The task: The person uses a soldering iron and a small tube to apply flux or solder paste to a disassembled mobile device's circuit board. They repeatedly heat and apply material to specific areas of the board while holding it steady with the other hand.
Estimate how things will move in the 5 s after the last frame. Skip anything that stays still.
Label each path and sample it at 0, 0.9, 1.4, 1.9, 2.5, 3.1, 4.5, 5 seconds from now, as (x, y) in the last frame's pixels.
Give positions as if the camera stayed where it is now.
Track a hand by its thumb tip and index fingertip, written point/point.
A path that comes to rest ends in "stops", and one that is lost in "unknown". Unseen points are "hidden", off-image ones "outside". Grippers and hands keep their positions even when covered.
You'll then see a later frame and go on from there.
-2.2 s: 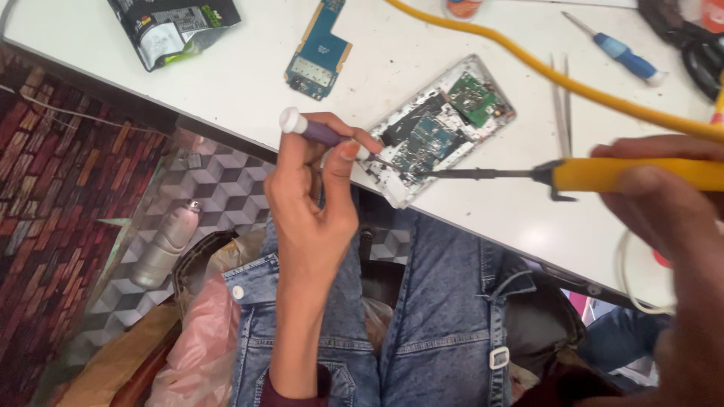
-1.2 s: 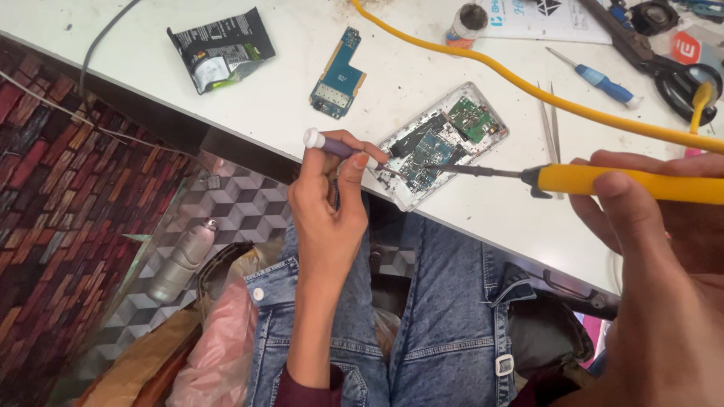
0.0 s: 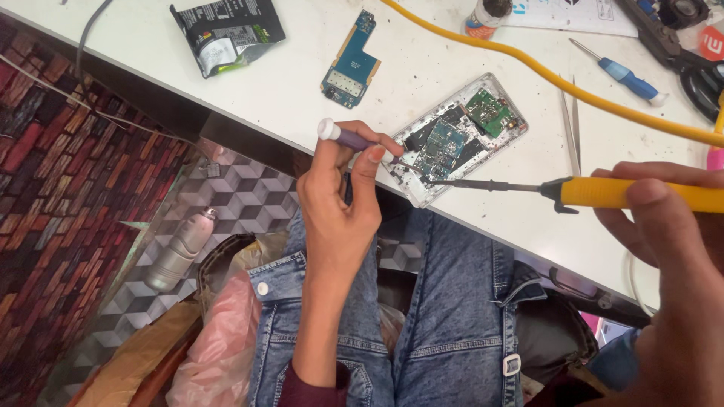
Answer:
yellow soldering iron: (608, 192) (610, 185) (607, 185) (605, 186) (612, 185) (619, 191) (621, 182) (612, 184)
right hand: (639, 163)/(629, 161) (657, 174)/(648, 170) (656, 174)/(647, 167) (660, 159)/(636, 165) (667, 176)/(643, 179) (643, 166)/(634, 161) (655, 197)/(661, 174) (655, 171)/(647, 173)

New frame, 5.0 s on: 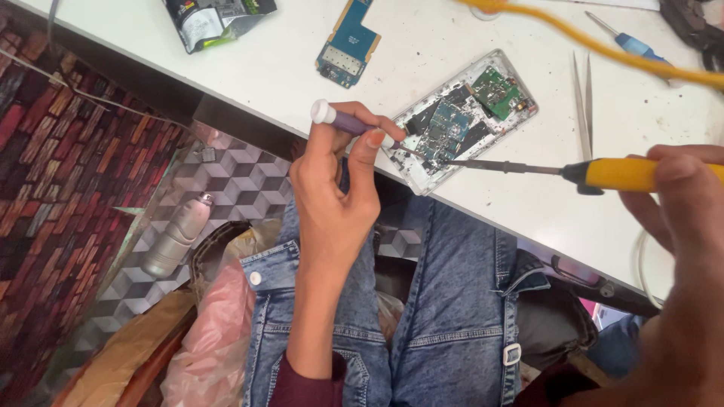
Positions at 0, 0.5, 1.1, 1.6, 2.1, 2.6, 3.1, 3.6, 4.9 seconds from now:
yellow soldering iron: (628, 174) (627, 177) (620, 178) (622, 178) (626, 176) (620, 179) (630, 179) outside (633, 238)
purple screwdriver with white cap: (354, 125) (355, 128) (355, 129) (353, 130) (353, 129) (353, 129) (356, 134) (363, 137) (365, 153)
left hand: (374, 126)/(374, 125) (374, 129)/(376, 129) (375, 131)/(376, 130) (370, 129)/(372, 127) (371, 128)/(371, 127) (373, 129)/(375, 127) (372, 133)/(374, 132) (378, 140)/(384, 134) (392, 153)/(385, 146)
right hand: (677, 161)/(666, 162) (669, 167)/(683, 159) (677, 177)/(681, 166) (682, 180)/(668, 157) (678, 183)/(665, 166) (669, 164)/(657, 162) (678, 173)/(720, 148) outside (655, 229)/(710, 224)

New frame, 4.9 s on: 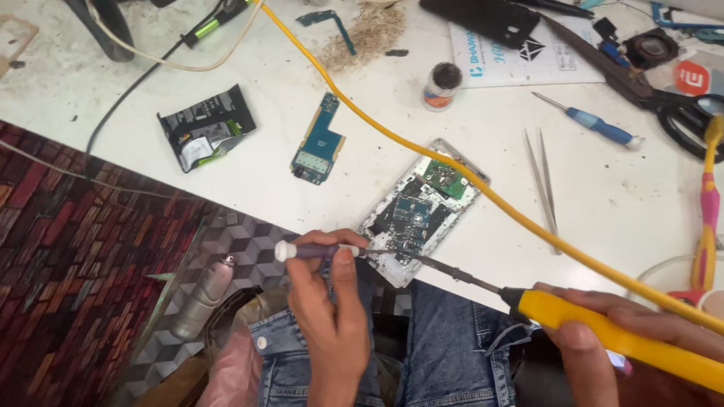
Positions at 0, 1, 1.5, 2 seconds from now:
yellow soldering iron: (566, 318) (575, 325) (582, 316) (604, 309)
left hand: (343, 249)/(339, 243) (340, 252)/(329, 240) (340, 254)/(314, 230) (340, 251)/(316, 230)
right hand: (583, 310)/(630, 305) (587, 309)/(636, 310) (584, 300)/(584, 297) (636, 296)/(618, 287)

